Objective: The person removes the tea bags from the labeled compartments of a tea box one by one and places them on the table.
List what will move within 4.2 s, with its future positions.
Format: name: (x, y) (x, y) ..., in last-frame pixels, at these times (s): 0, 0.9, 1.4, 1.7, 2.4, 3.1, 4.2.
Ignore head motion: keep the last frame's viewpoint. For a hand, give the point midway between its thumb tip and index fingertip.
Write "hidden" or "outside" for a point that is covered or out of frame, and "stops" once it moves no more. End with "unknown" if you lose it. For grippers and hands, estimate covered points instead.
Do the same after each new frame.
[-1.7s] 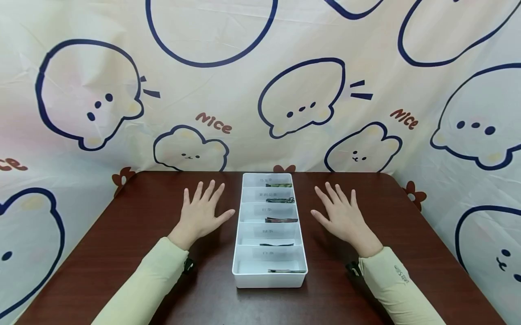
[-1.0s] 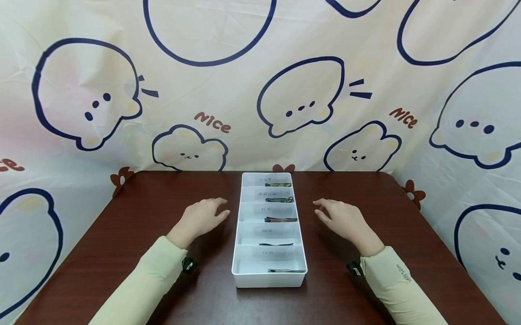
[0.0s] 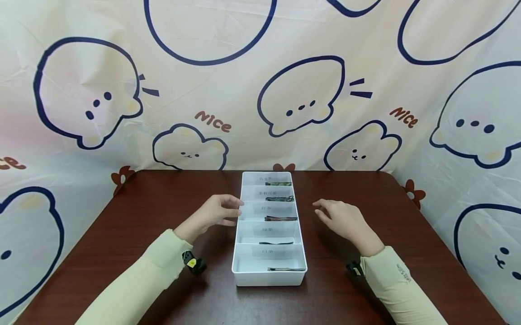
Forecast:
white and black tea bag: (286, 269) (286, 269) (286, 269) (286, 269) (282, 269) (287, 249) (315, 183)
right hand: (310, 210) (300, 207) (285, 246) (282, 262) (283, 272) (286, 233) (311, 170)

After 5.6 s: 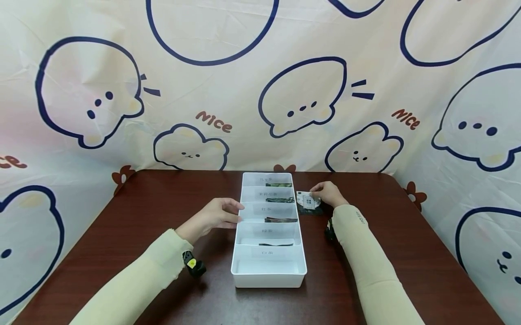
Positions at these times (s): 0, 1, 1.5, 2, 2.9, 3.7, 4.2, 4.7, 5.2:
green and black tea bag: (276, 245) (276, 245) (276, 245) (276, 245) (276, 245) (272, 245) (273, 245) (278, 237) (305, 199)
right hand: (306, 194) (306, 192) (305, 171) (281, 200) (271, 238) (270, 248) (272, 249) (275, 231) (306, 183)

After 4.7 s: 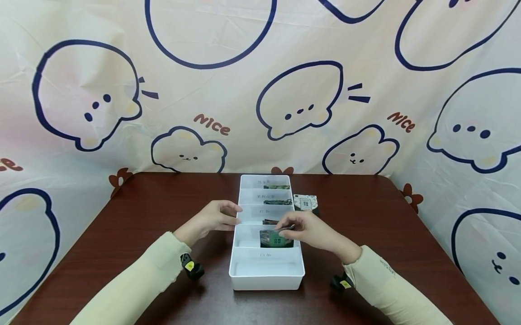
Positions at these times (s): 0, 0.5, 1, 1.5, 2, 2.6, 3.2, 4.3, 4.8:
green and black tea bag: (276, 238) (303, 201) (334, 181) (337, 192) (336, 202) (334, 205) stops
right hand: (273, 233) (304, 185) (333, 166) (333, 180) (329, 190) (329, 196) (328, 198) (327, 187) (305, 172)

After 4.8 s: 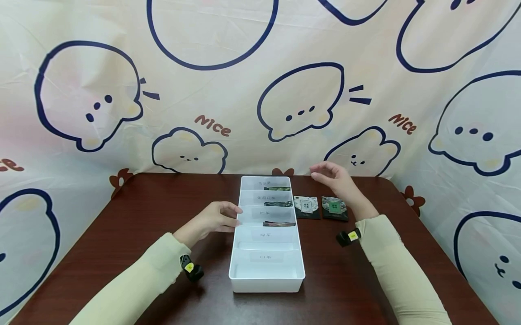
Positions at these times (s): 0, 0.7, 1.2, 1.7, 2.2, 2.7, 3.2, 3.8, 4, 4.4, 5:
red and black tea bag: hidden (276, 224) (276, 224) (274, 224) (274, 224) (276, 223) (278, 220) (290, 206) (303, 198) (341, 187) (370, 196)
right hand: (306, 173) (276, 218) (274, 223) (275, 226) (275, 225) (275, 221) (277, 214) (291, 191) (305, 183) (341, 172) (368, 182)

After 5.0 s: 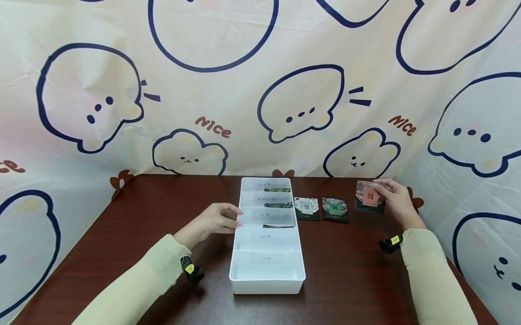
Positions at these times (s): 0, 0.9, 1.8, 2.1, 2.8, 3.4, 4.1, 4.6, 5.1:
red and black tea bag: (370, 197) (367, 211) stops
right hand: (368, 183) (363, 197) (360, 200) (359, 201) (358, 205) (359, 203) (344, 165) (294, 189) (271, 217)

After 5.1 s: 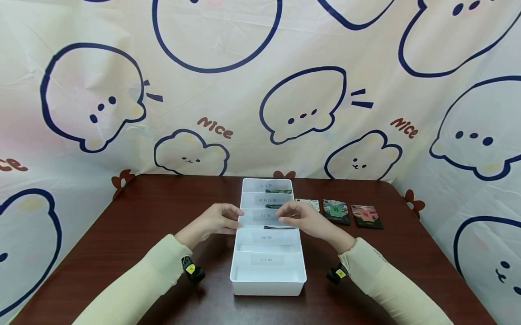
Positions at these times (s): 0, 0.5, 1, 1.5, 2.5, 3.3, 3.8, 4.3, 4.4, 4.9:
red and black tea bag: (279, 227) (279, 227) (274, 228) (274, 227) (278, 222) (308, 202) (325, 209) (317, 229) (315, 232) (314, 237)
right hand: (273, 218) (272, 225) (273, 231) (272, 229) (276, 217) (308, 186) (322, 194) (309, 214) (307, 217) (304, 221)

